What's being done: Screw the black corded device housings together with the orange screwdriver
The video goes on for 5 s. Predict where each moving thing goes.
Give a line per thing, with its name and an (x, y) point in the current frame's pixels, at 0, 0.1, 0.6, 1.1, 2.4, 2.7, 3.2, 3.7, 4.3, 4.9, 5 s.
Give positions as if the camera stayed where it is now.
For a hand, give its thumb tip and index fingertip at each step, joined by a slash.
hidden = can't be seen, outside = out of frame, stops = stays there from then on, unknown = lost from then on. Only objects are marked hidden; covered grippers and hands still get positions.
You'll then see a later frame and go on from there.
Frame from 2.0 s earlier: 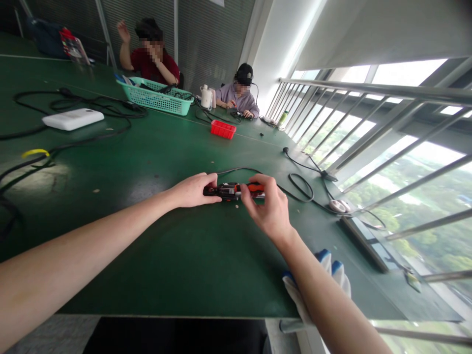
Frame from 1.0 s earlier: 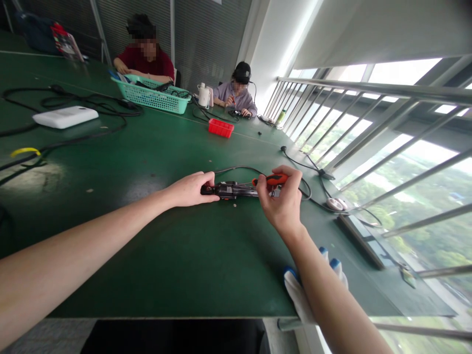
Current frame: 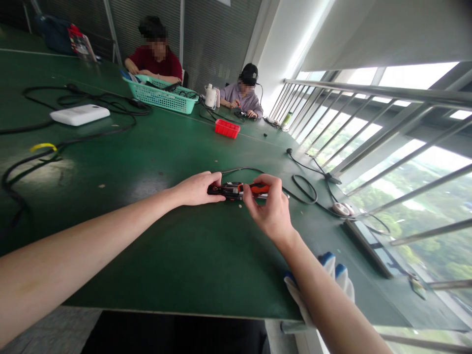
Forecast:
orange-handled screwdriver: (257, 190) (255, 190) (265, 186) (271, 184) (277, 185) (256, 190) (255, 189) (275, 186) (272, 185) (278, 182) (278, 183)
left hand: (223, 200)/(216, 190) (223, 200)/(216, 190) (224, 200)/(215, 190) (223, 200)/(215, 190) (223, 200)/(216, 191) (223, 200)/(216, 191) (223, 199)/(215, 191) (224, 199)/(224, 186) (224, 199)/(226, 185) stops
right hand: (243, 191)/(253, 183) (243, 191)/(252, 183) (254, 188)/(265, 179) (260, 186)/(269, 178) (262, 185)/(274, 178) (244, 191)/(254, 184) (245, 192)/(251, 183) (265, 186)/(271, 182) (259, 187)/(269, 173) (265, 182)/(276, 174) (267, 182)/(279, 176)

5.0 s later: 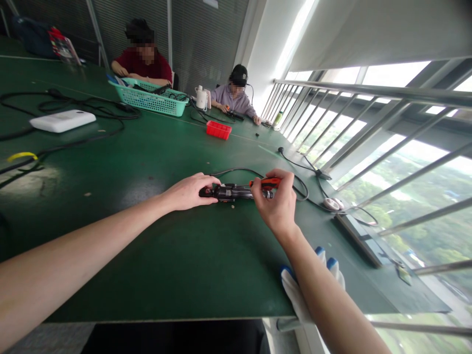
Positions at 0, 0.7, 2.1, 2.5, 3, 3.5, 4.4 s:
orange-handled screwdriver: (268, 182) (274, 189) (287, 187) (300, 167) (298, 167) (293, 166) hidden
black corded device: (233, 193) (234, 192) (279, 187) (284, 191) stops
right hand: (258, 182)/(269, 175) (263, 185)/(267, 181) (277, 193)/(281, 189) (295, 171)/(295, 165) (285, 167)/(294, 163) (286, 165)/(293, 164) (276, 192)/(285, 186)

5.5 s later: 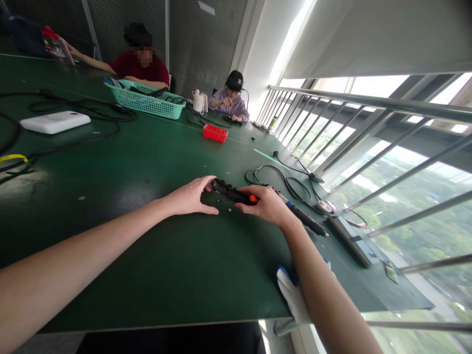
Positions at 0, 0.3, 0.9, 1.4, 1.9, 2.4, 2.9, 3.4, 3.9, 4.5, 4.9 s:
orange-handled screwdriver: (254, 199) (269, 191) (284, 188) (279, 189) (276, 186) (269, 196) (294, 191) (292, 192) (293, 197) (285, 196) (246, 200)
black corded device: (292, 207) (292, 207) (292, 207) (292, 207) (292, 207) (292, 207) (292, 207) (292, 207) (292, 207) (276, 194) (228, 193)
black housing cover: (234, 194) (256, 197) (259, 199) (259, 199) (259, 199) (257, 196) (284, 187) (280, 188) (280, 195) hidden hidden
left hand: (218, 213)/(219, 179) (223, 212)/(228, 203) (212, 203)/(213, 192) (212, 200)/(209, 190) (214, 206)/(211, 190) (214, 201)/(219, 192) (213, 197)/(218, 191) (213, 198)/(219, 191) (213, 197)/(218, 191) (222, 211)/(230, 207) (217, 191)/(222, 182)
right hand: (239, 206)/(238, 195) (259, 190)/(264, 191) (277, 187)/(280, 191) (277, 190)/(280, 192) (270, 185)/(271, 184) (255, 201)/(264, 200) (281, 197)/(292, 192) (284, 198)/(286, 188) (289, 202)/(287, 193) (280, 199)/(276, 190) (239, 199)/(230, 186)

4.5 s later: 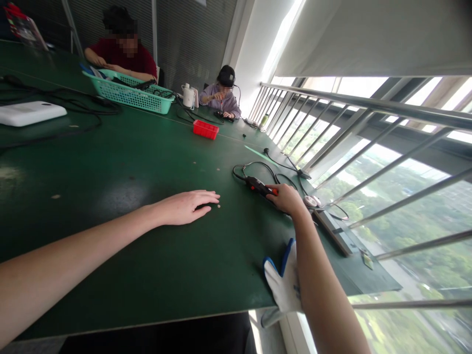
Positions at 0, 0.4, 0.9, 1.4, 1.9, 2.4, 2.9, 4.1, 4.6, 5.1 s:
orange-handled screwdriver: (274, 192) (236, 197) (231, 192) (214, 204) (227, 205) (229, 187) (227, 193) (229, 187) (225, 189) (216, 204)
black corded device: (264, 190) (211, 189) (210, 189) (214, 187) (214, 186) (207, 188) (204, 186) (211, 191) (210, 191) (218, 190)
left hand: (211, 208)/(220, 203) (206, 188)/(211, 178) (202, 194)/(209, 178) (200, 193)/(209, 177) (200, 193)/(209, 177) (204, 195)/(208, 180) (204, 191)/(206, 180) (202, 198)/(209, 183) stops
right hand: (269, 195)/(266, 186) (229, 195)/(220, 182) (225, 192)/(217, 180) (204, 203)/(202, 202) (204, 205)/(204, 204) (218, 183)/(218, 184) (214, 187)/(216, 190) (221, 183)/(221, 182) (215, 188)/(214, 188) (206, 206)/(205, 206)

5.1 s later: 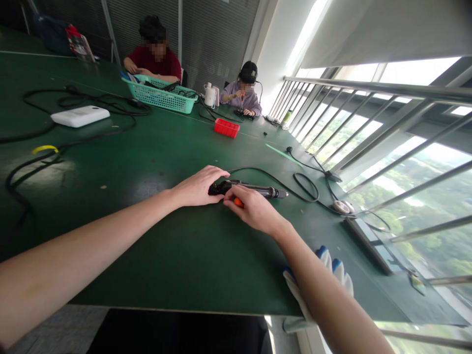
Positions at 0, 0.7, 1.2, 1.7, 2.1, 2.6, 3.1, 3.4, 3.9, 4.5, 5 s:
orange-handled screwdriver: (239, 202) (254, 183) (258, 183) (254, 182) (255, 184) (255, 186) (253, 186) (251, 188) (275, 182) (266, 180) (262, 176)
left hand: (223, 195)/(232, 179) (223, 181)/(224, 180) (220, 188)/(220, 186) (220, 190)/(220, 186) (220, 190)/(220, 186) (220, 190)/(220, 187) (219, 191)/(220, 187) (219, 190)/(220, 187) stops
right hand: (228, 203)/(227, 203) (248, 182)/(242, 174) (247, 186)/(255, 175) (245, 185)/(251, 177) (247, 183)/(250, 177) (245, 187)/(246, 180) (244, 187)/(246, 175) (240, 188)/(243, 177) (262, 180)/(269, 174) (257, 181)/(259, 175) (253, 182)/(261, 162)

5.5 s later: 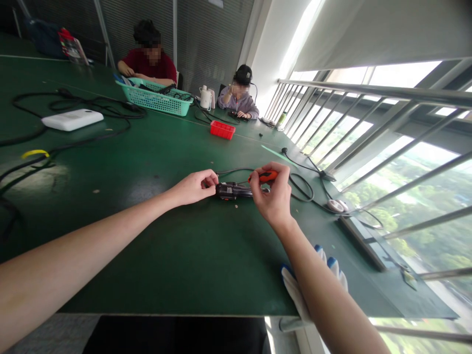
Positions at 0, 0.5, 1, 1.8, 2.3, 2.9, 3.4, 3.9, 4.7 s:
orange-handled screwdriver: (267, 177) (267, 176) (248, 183) (245, 184) (263, 182) (270, 177) (265, 176) (263, 178) (243, 183)
right hand: (255, 177)/(264, 169) (253, 178)/(266, 164) (238, 185)/(247, 176) (236, 188)/(240, 173) (254, 179)/(258, 176) (258, 175)/(268, 166) (254, 175)/(262, 166) (251, 179)/(262, 172) (236, 188)/(241, 180)

